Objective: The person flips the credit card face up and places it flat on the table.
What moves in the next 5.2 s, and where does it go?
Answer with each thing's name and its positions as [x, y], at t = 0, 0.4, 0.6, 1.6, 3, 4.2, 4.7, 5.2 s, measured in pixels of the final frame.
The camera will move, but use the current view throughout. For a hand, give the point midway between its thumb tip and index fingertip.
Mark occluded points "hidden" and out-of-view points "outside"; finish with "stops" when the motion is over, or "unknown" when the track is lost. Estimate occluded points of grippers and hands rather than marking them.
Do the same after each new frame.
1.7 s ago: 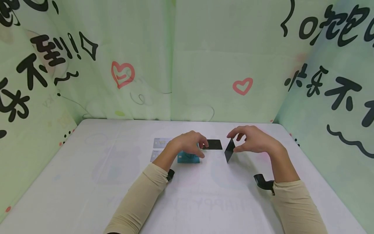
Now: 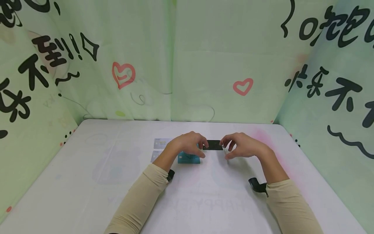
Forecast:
black VIP credit card: [225, 152] [224, 153] [223, 154] [221, 152] [214, 153] [214, 156] stops
right hand: [228, 151] [227, 153] [226, 154] [225, 153] [219, 156] [226, 156] stops

